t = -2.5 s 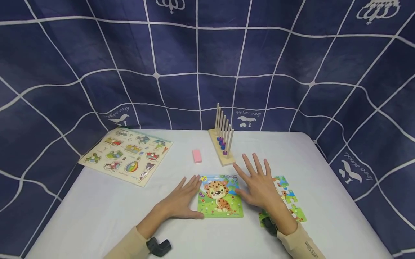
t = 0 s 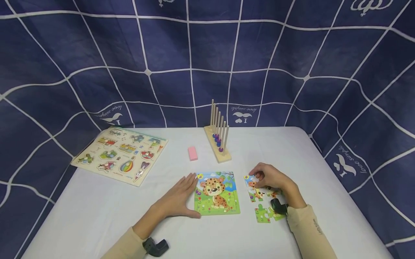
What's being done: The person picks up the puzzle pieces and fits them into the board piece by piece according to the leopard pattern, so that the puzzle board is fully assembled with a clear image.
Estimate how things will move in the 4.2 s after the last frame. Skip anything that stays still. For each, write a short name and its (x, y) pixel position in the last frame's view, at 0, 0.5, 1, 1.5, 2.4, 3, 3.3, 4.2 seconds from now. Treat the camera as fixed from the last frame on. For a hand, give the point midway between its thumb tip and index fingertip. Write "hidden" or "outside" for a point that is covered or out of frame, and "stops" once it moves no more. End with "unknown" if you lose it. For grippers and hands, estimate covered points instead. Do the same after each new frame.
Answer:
corner puzzle piece with yellow flower: (251, 181) (251, 181) (250, 181) (248, 179) (244, 181) (235, 180) (227, 181) (204, 180)
right hand: (252, 182) (252, 183) (252, 184) (250, 182) (246, 184) (236, 183) (228, 183) (208, 185)

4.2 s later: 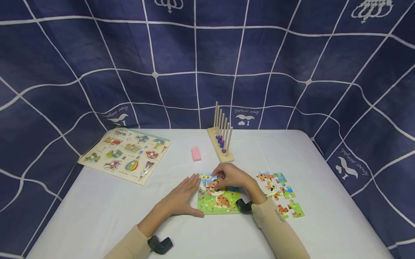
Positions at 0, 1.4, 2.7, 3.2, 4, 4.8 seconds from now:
right hand: (211, 185) (207, 183) (207, 183) (207, 184) (229, 187) (263, 180)

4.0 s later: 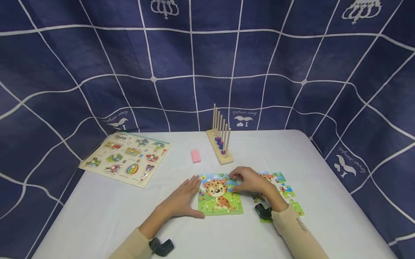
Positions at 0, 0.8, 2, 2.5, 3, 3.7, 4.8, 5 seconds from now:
puzzle piece with leopard forehead: (266, 176) (264, 177) (264, 177) (263, 177) (262, 177) (262, 177) (252, 178) (246, 179)
right hand: (228, 187) (262, 179) (267, 180) (267, 180) (267, 180) (266, 180) (256, 182) (251, 183)

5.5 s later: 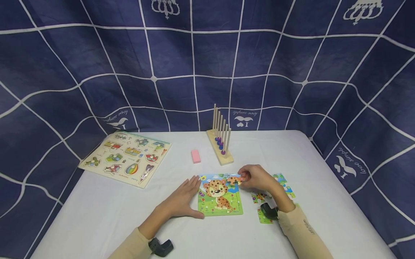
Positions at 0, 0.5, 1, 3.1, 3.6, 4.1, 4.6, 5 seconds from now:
puzzle piece with leopard forehead: (234, 180) (221, 180) (218, 181) stops
right hand: (238, 183) (224, 183) (220, 183) (218, 185) (218, 186) (218, 185) (221, 187) (229, 187)

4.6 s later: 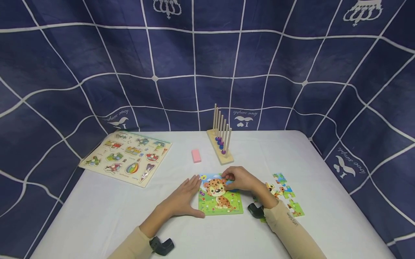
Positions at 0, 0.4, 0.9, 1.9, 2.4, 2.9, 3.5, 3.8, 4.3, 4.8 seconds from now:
right hand: (221, 186) (229, 186) (243, 185) (279, 181) (281, 182) (282, 182) (285, 184) (284, 184) (283, 183) (279, 183)

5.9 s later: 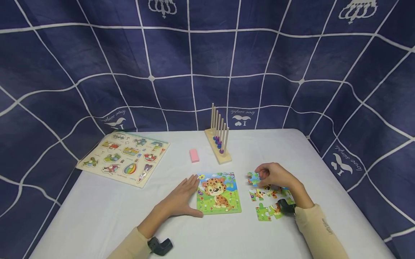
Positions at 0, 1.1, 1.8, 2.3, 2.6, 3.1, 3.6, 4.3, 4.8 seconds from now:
blue and green corner puzzle piece: (254, 179) (230, 179) stops
right hand: (256, 182) (232, 185) (230, 183) (229, 183) (228, 184) (227, 184) (228, 182) (230, 182) (234, 181)

